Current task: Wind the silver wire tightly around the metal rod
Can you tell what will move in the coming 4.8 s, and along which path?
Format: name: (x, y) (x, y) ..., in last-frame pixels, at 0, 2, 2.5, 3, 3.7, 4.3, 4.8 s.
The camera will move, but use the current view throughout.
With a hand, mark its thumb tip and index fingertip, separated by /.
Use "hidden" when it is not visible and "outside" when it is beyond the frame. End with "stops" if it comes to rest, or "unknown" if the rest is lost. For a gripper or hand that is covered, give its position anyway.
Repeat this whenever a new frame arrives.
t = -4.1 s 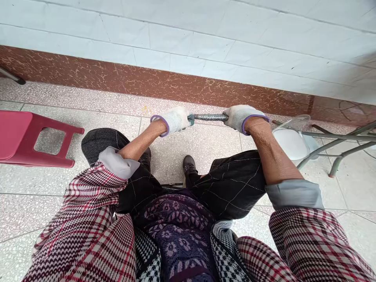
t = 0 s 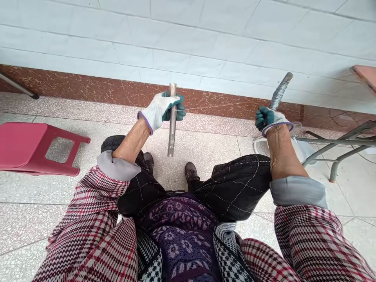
metal rod thickly wound with silver wire: hidden (235, 112) (213, 115) (181, 118) stops
metal rod with a thin wire winding: (173, 120) (114, 114) (143, 125) (172, 108) (198, 93) (184, 88) (202, 84)
left hand: (183, 99)/(181, 97) (124, 98)/(126, 98) (159, 116)/(158, 112) (175, 118)/(178, 109) (208, 90)/(209, 91) (189, 71)/(193, 76) (183, 72)/(186, 81)

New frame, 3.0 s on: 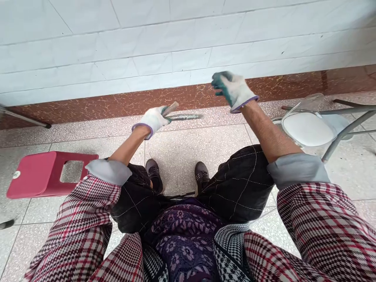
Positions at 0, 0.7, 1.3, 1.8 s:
metal rod with a thin wire winding: (162, 114) (177, 97) (163, 97) (181, 85)
left hand: (168, 123)/(170, 113) (190, 89)/(191, 91) (167, 74)/(172, 78) (162, 76)/(168, 84)
right hand: (210, 76)/(211, 82) (191, 76)/(189, 83) (177, 113)/(180, 114) (186, 102)/(192, 107)

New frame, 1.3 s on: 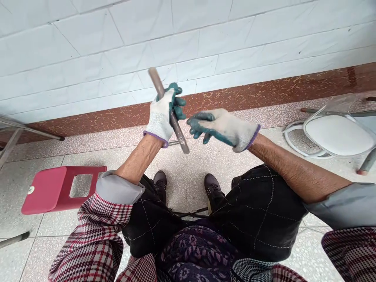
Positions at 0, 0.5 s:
metal rod with a thin wire winding: (169, 111) (188, 100)
right hand: (185, 129)/(188, 129) (195, 117)/(201, 121)

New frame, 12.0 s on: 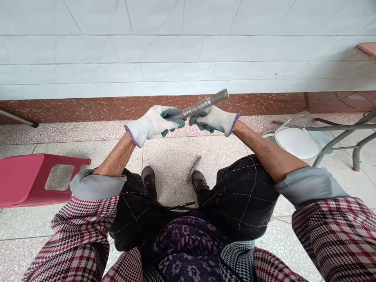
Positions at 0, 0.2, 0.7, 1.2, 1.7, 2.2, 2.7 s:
metal rod with a thin wire winding: (178, 105) (180, 100) (179, 110) (181, 105) (174, 102) (171, 102) (169, 105)
right hand: (195, 123)/(189, 126) (190, 131)/(184, 133) (198, 118)/(193, 115) (196, 120)/(197, 118) (192, 120)/(193, 120) (191, 111)/(191, 120) (185, 123)/(186, 122)

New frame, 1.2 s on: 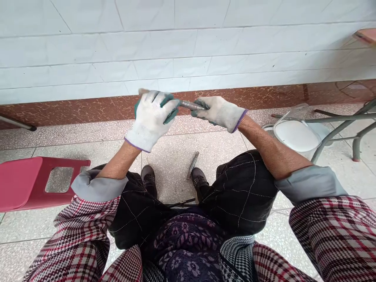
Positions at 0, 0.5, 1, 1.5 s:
metal rod with a thin wire winding: (176, 102) (169, 99) (165, 99) (163, 103)
left hand: (173, 112)/(177, 104) (184, 115)/(188, 108) (172, 108)/(175, 107) (170, 111)/(174, 111)
right hand: (191, 117)/(193, 115) (187, 117)/(188, 117) (185, 108)/(186, 117) (180, 120)/(181, 120)

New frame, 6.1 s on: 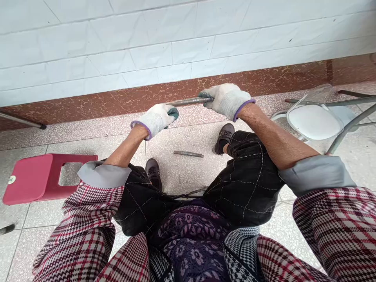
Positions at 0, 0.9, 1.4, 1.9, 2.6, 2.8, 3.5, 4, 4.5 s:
metal rod with a thin wire winding: (187, 102) (171, 85) (188, 84) (177, 69) (182, 88) (179, 76) (187, 132) (161, 115) (181, 103)
right hand: (205, 104)/(201, 101) (198, 87)/(190, 80) (197, 75)/(203, 38) (178, 102)/(186, 106) (187, 106)/(191, 109) (189, 105)/(190, 107) (198, 96)/(197, 99) (186, 128)/(180, 131) (188, 129)/(184, 131)

